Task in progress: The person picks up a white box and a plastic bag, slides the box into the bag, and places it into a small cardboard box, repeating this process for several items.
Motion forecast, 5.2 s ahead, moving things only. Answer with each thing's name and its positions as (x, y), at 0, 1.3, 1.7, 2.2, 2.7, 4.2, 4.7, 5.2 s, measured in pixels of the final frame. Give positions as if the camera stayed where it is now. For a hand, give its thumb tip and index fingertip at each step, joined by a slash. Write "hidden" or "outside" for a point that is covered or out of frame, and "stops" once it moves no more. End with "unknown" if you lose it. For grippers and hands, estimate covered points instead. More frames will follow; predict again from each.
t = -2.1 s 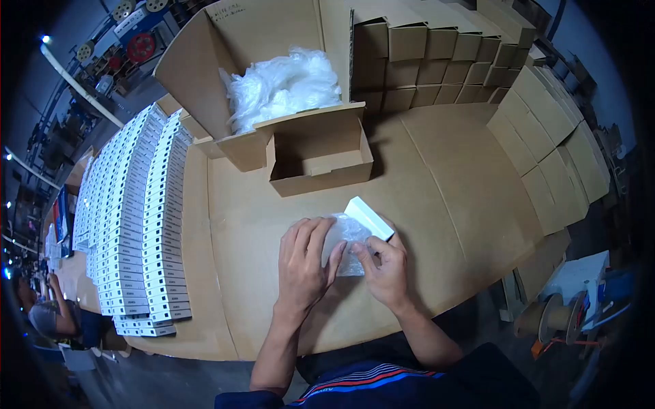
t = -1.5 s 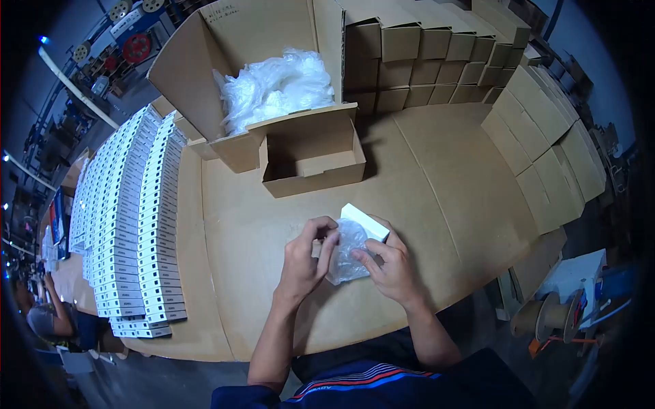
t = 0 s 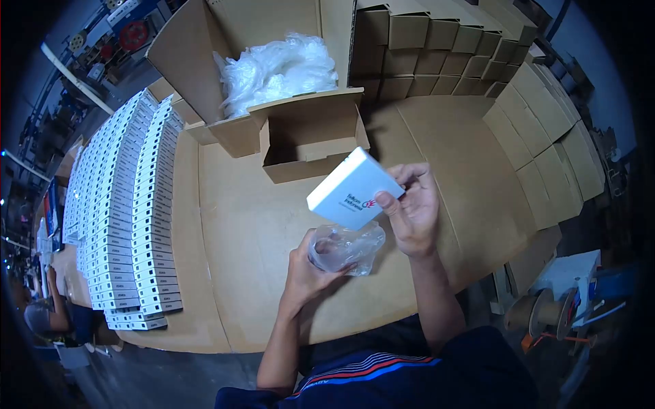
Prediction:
white box with red logo: (354, 190) (332, 218) (309, 218) (324, 229) (323, 239) (328, 128) (355, 128) (359, 132)
clear plastic bag: (347, 251) (330, 250) (321, 246) (323, 226) (320, 237) (326, 124) (353, 127) (358, 130)
left hand: (355, 267)/(334, 239) (339, 260)/(317, 227) (283, 232)/(297, 219) (284, 228)/(290, 208) (307, 229)/(311, 223) (292, 203)/(274, 164) (296, 193)/(264, 161) (297, 196)/(267, 162)
right hand: (378, 197)/(398, 180) (336, 207)/(343, 194) (347, 221)/(347, 210) (354, 213)/(350, 210) (328, 235)/(326, 225) (336, 146)/(341, 138) (357, 133)/(360, 125) (360, 141)/(362, 131)

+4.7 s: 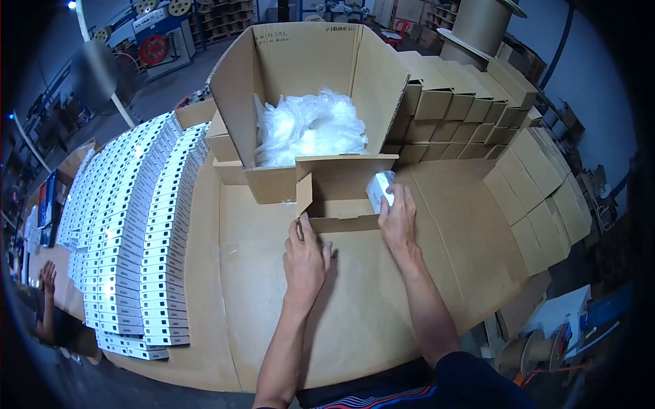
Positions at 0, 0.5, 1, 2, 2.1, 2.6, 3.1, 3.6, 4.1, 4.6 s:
white box with red logo: hidden hidden hidden (185, 131) (172, 137) (274, 145) (360, 63) (333, 87) (352, 85) (354, 155)
clear plastic bag: hidden hidden hidden hidden hidden hidden (333, 108) (309, 98) (311, 111) (328, 197)
left hand: (326, 246)/(301, 214) (328, 249)/(305, 215) (213, 210)/(207, 196) (184, 140)/(178, 130) (168, 149)/(161, 139) (238, 173)/(239, 162) (339, 115)/(336, 112) (296, 79)/(293, 87) (282, 81)/(276, 99) (252, 201)/(256, 212)
right hand: (385, 196)/(389, 190) (385, 203)/(387, 194) (317, 202)/(311, 186) (200, 162)/(188, 129) (181, 154)/(177, 116) (282, 151)/(270, 152) (353, 73)/(345, 60) (316, 93)/(327, 94) (336, 79)/(342, 85) (364, 155)/(353, 172)

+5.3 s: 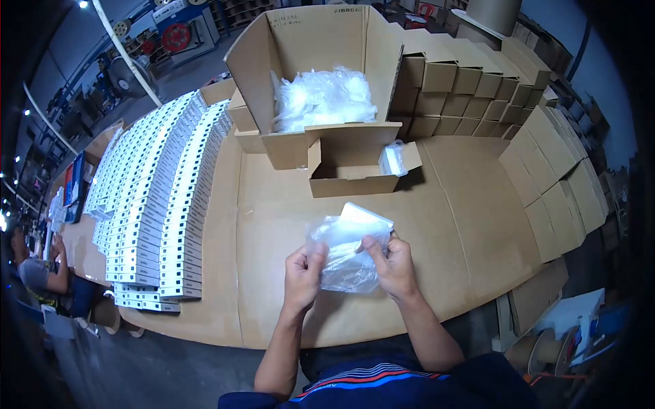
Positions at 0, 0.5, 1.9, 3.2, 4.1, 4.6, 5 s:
white box with red logo: (364, 228) (369, 229) (434, 193) (357, 223) (348, 243) (346, 244) (357, 245)
clear plastic bag: (346, 256) (360, 262) (366, 242) (363, 245) (348, 239) (345, 242) (350, 245)
left hand: (324, 245)/(326, 258) (354, 243)/(352, 230) (372, 259)/(355, 242) (335, 235)/(345, 229) (334, 237)/(341, 233) (325, 232)/(337, 238) (344, 240)/(334, 220)
right hand: (362, 241)/(356, 249) (361, 246)/(360, 244) (442, 200)/(457, 176) (388, 225)/(386, 220) (369, 234)/(368, 218) (374, 250)/(366, 243) (364, 252)/(362, 236)

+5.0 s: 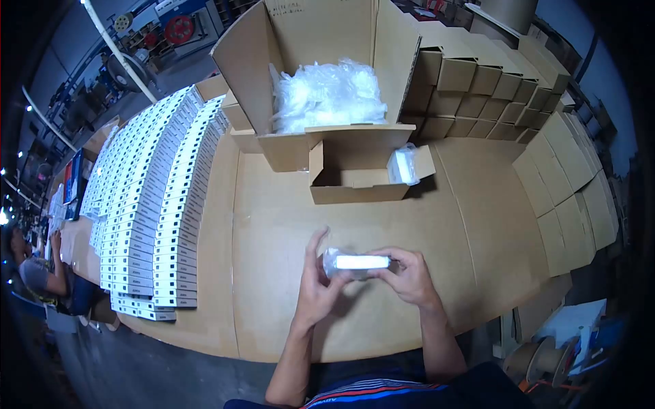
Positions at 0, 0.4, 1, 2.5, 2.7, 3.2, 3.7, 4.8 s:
white box with red logo: (360, 264) (355, 266) (397, 161) (395, 167) stops
clear plastic bag: (353, 264) (351, 267) (395, 155) (393, 165) stops
white box with red logo: hidden hidden hidden (169, 302) (169, 302) (182, 315) (245, 279) (373, 49)
left hand: (347, 261)/(336, 237) (354, 272)/(349, 252) (338, 218)/(326, 184) (205, 315)/(178, 305) (186, 316)/(162, 303) (192, 331)/(180, 322) (257, 307)/(240, 302) (294, 50)/(298, 57)
right hand: (368, 272)/(366, 254) (377, 273)/(374, 261) (398, 174)/(403, 166) (229, 289)/(203, 265) (202, 302)/(173, 291) (203, 300)/(169, 291) (244, 286)/(231, 269) (343, 71)/(359, 44)

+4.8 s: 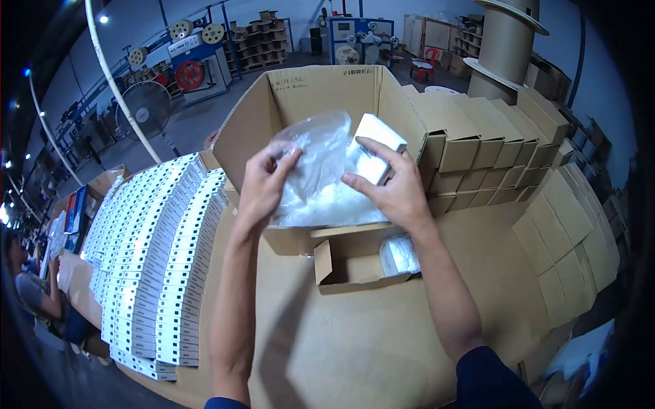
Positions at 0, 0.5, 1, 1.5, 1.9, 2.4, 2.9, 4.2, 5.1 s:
white box with red logo: (377, 146) (371, 299) (371, 342) (391, 333) (410, 317) (361, 339) (338, 333) (348, 349) (347, 353)
clear plastic bag: (312, 153) (329, 324) (342, 360) (354, 339) (353, 356) (351, 356) (345, 355) (348, 345) (346, 354)
left hand: (296, 150)/(301, 155) (304, 334)/(291, 328) (346, 334)/(336, 338) (363, 367)/(343, 333) (355, 371)/(342, 351) (356, 366)/(344, 347) (319, 349)/(331, 337) (330, 337)/(340, 341) (343, 359)/(339, 340)
right hand: (346, 179)/(362, 143) (351, 329)/(357, 324) (359, 368)/(364, 358) (373, 359)/(380, 353) (423, 327)/(443, 297) (374, 333)/(382, 323) (368, 323)/(368, 309) (360, 341)/(353, 338) (359, 357)/(357, 343)

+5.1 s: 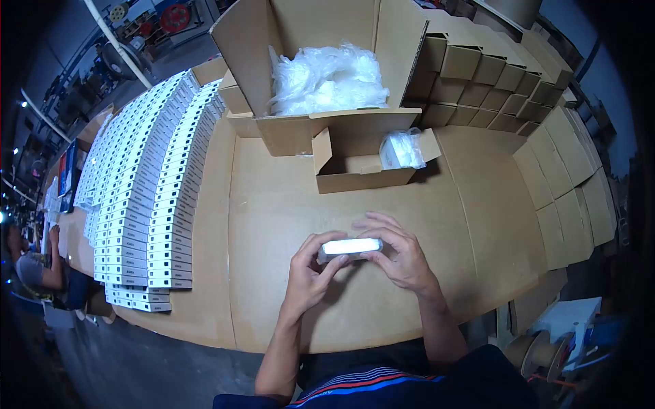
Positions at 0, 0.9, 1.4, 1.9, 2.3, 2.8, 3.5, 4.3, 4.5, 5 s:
white box with red logo: (350, 248) (394, 144) (388, 153) stops
clear plastic bag: (349, 249) (392, 141) (385, 152) stops
white box with red logo: hidden hidden hidden (152, 289) (151, 291) (169, 310) (317, 111) (361, 34) (356, 27) (366, 143)
clear plastic bag: hidden hidden hidden hidden hidden hidden hidden (298, 46) (307, 38) (323, 180)
left hand: (346, 257)/(340, 234) (336, 212)/(323, 174) (337, 212)/(322, 176) (228, 283)/(209, 267) (177, 301)/(157, 289) (191, 325)/(178, 317) (269, 144)/(257, 134) (290, 44)/(288, 37) (287, 39)/(290, 29) (259, 162)/(269, 172)
right hand: (363, 254)/(361, 235) (397, 159)/(403, 151) (392, 160)/(398, 161) (270, 234)/(260, 195) (192, 281)/(165, 274) (197, 284)/(160, 268) (326, 141)/(310, 133) (347, 51)/(345, 40) (328, 46)/(337, 30) (371, 159)/(364, 178)

